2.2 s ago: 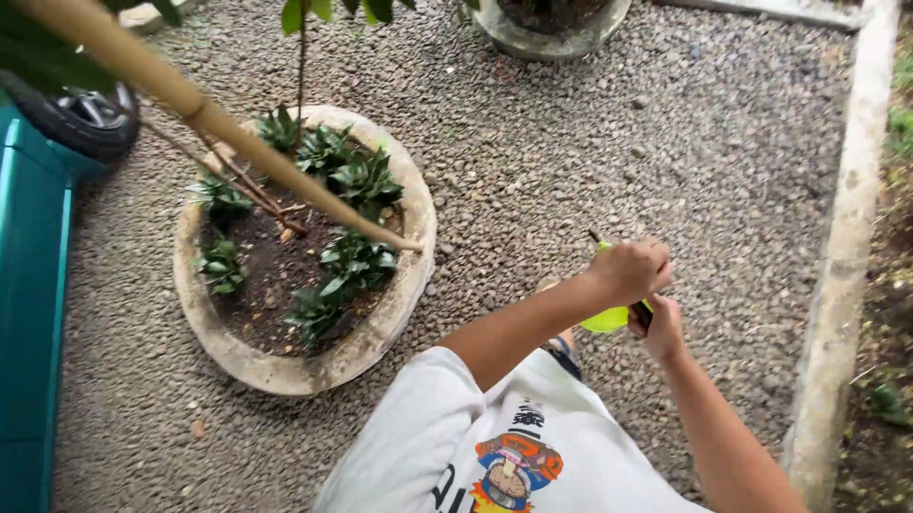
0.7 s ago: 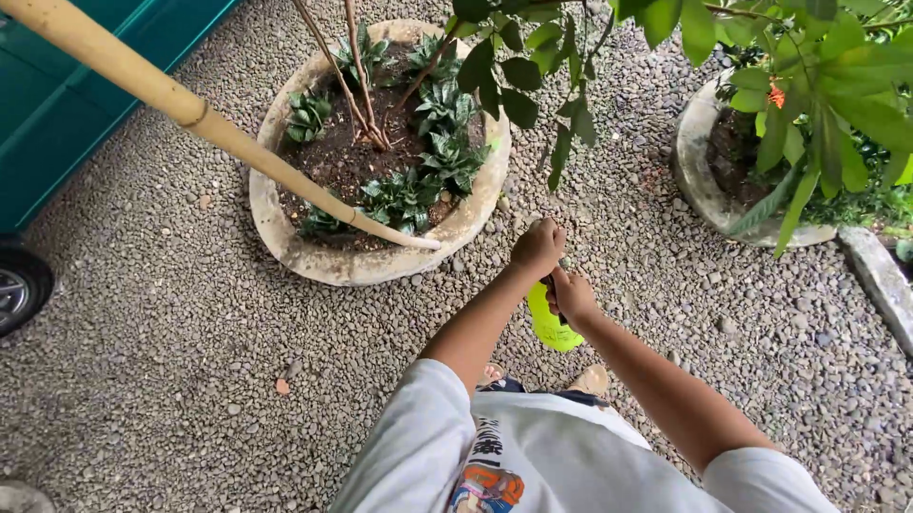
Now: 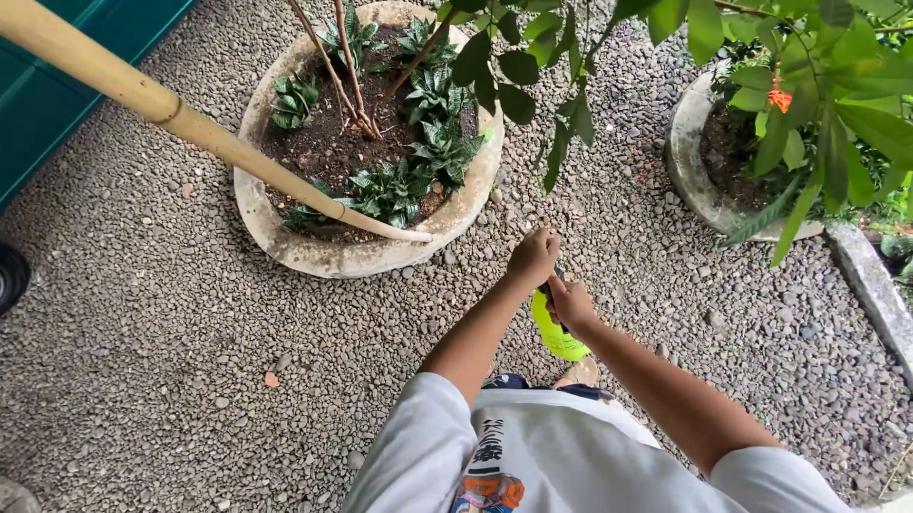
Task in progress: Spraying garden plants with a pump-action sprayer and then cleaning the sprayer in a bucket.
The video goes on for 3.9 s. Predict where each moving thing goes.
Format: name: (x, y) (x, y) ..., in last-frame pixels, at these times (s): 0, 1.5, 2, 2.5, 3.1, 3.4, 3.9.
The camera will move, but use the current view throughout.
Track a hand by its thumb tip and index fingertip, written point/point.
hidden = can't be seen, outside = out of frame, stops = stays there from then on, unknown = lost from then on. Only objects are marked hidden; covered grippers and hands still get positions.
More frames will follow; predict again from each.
lime green pump sprayer: (558, 322) (486, 342) (523, 341) (699, 311) outside outside outside
left hand: (556, 238)/(546, 243) (499, 261)/(490, 264) (546, 283)/(536, 286) (809, 335)/(782, 323) outside outside outside
right hand: (550, 275)/(549, 298) (490, 300)/(487, 321) (536, 311)/(533, 333) (702, 339)/(691, 352) outside/(880, 393) outside outside

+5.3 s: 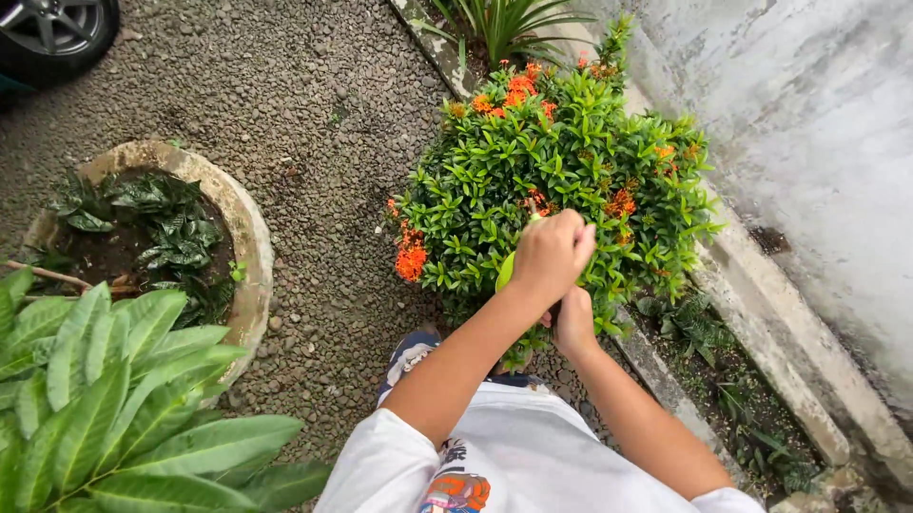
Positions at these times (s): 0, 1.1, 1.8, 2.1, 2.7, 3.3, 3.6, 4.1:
lime green pump sprayer: (516, 271) (394, 96) (527, 190) (484, 180) (445, 82) (361, 84) (295, 47) (274, 27)
left hand: (590, 230)/(571, 237) (424, 61)/(427, 37) (527, 172)/(536, 151) (499, 166)/(503, 165) (469, 79)/(468, 96) (424, 92)/(430, 104) (329, 38)/(358, 27) (311, 24)/(336, 21)
right hand: (562, 275)/(545, 294) (419, 174)/(435, 171) (553, 210)/(534, 201) (536, 183)/(506, 184) (481, 71)/(457, 68) (393, 100)/(373, 93) (337, 85)/(325, 74) (314, 69)/(300, 58)

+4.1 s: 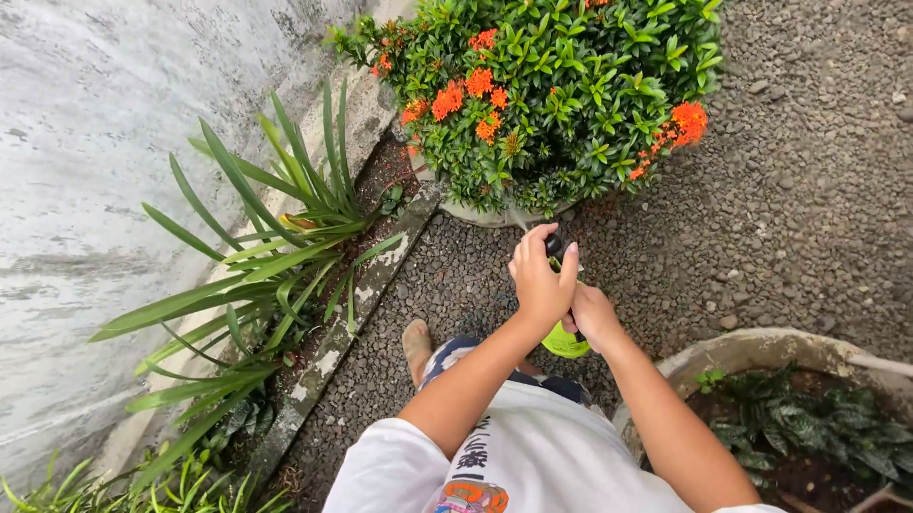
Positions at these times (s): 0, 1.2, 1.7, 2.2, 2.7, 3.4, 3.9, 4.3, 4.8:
lime green pump sprayer: (565, 325) (408, 361) (433, 383) (432, 353) (459, 337) (499, 344) (512, 314) (529, 334) (516, 354)
left hand: (573, 249)/(552, 227) (433, 297)/(436, 285) (446, 302)/(445, 296) (435, 296)/(434, 288) (467, 302)/(463, 292) (551, 298)/(545, 282) (557, 237)/(546, 195) (511, 295)/(511, 265) (483, 320)/(485, 295)
right hand: (569, 279)/(560, 304) (448, 320)/(434, 338) (448, 335)/(438, 353) (445, 334)/(443, 359) (464, 326)/(466, 346) (531, 323)/(517, 339) (550, 249)/(529, 276) (560, 296)/(544, 316) (546, 319)/(530, 336)

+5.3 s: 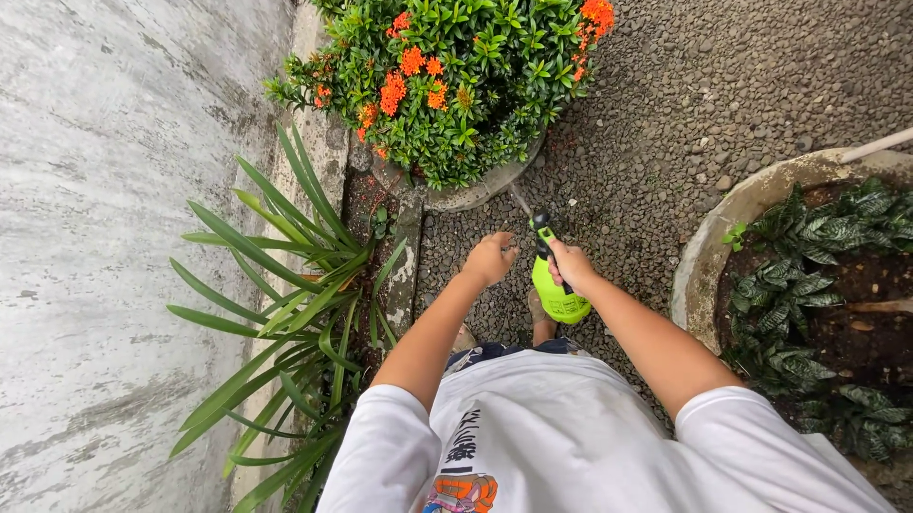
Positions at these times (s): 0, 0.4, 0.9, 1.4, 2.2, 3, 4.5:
lime green pump sprayer: (559, 284) (524, 289) (473, 284) (424, 268) (436, 305) (440, 257) (420, 259)
left hand: (516, 250)/(508, 234) (494, 259)/(485, 244) (448, 271)/(437, 255) (395, 300)/(382, 291) (382, 322)/(374, 316) (388, 254)/(374, 248) (377, 237)/(372, 247)
right hand: (553, 237)/(552, 260) (514, 245)/(515, 267) (450, 249)/(457, 270) (403, 228)/(409, 247) (403, 269)/(413, 285) (406, 235)/(426, 248) (399, 239)/(420, 243)

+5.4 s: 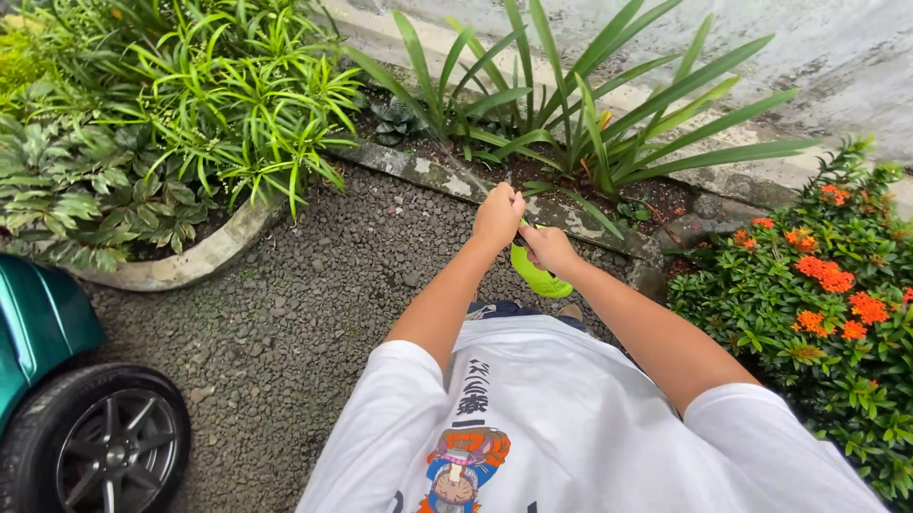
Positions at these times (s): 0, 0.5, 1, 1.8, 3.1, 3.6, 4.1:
lime green pump sprayer: (539, 266) (554, 266) (631, 306) (649, 290) (601, 232) (497, 195) (612, 190)
left hand: (520, 195)/(511, 198) (522, 203)/(512, 208) (615, 237)/(603, 240) (625, 232)/(613, 234) (338, 246)/(335, 254) unknown
right hand: (520, 225)/(532, 252) (524, 234)/(537, 263) (610, 268)/(613, 295) (622, 263)/(626, 290) (655, 215)/(629, 226) (511, 160)/(497, 187) (650, 180)/(619, 191)

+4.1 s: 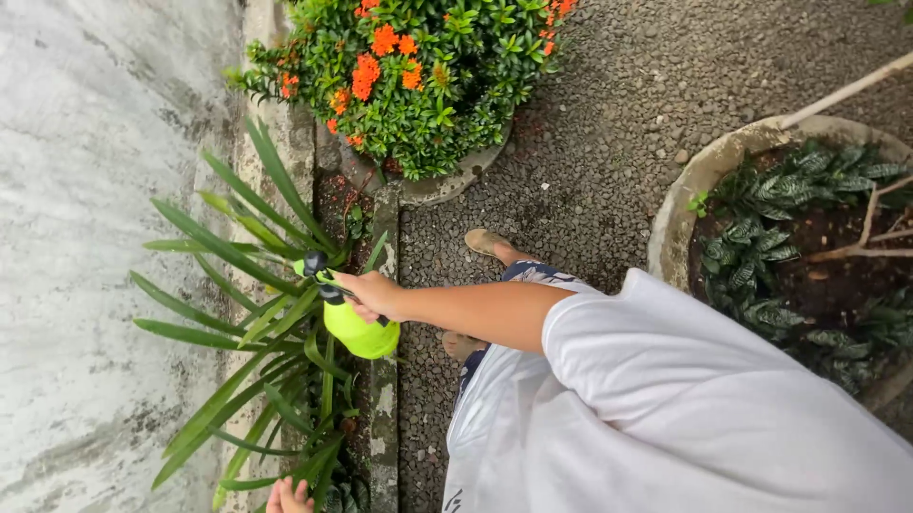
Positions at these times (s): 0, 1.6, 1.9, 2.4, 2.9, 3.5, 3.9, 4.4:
lime green pump sprayer: (357, 316) outside outside outside outside outside outside outside
left hand: (285, 490)/(283, 485) outside outside outside unknown
right hand: (336, 286)/(356, 309) outside outside outside outside outside outside outside

